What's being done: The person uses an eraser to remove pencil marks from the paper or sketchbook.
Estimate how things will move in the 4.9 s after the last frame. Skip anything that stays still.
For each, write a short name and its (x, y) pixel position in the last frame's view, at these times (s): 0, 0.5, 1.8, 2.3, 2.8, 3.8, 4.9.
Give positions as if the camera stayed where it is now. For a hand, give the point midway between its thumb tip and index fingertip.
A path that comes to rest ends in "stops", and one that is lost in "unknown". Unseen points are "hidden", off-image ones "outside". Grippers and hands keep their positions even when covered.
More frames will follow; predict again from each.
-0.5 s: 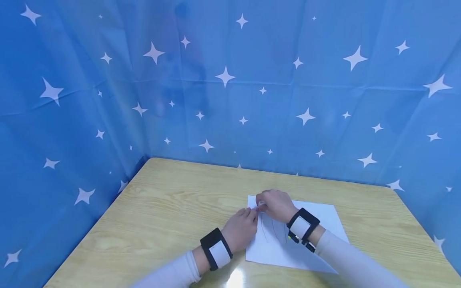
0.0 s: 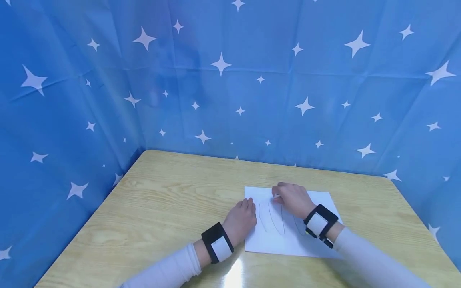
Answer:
small white eraser: (275, 198) (299, 197) (260, 194) (301, 195) (256, 196) (263, 195) (270, 196)
right hand: (271, 198) (291, 198) (258, 194) (293, 196) (252, 198) (259, 197) (268, 197)

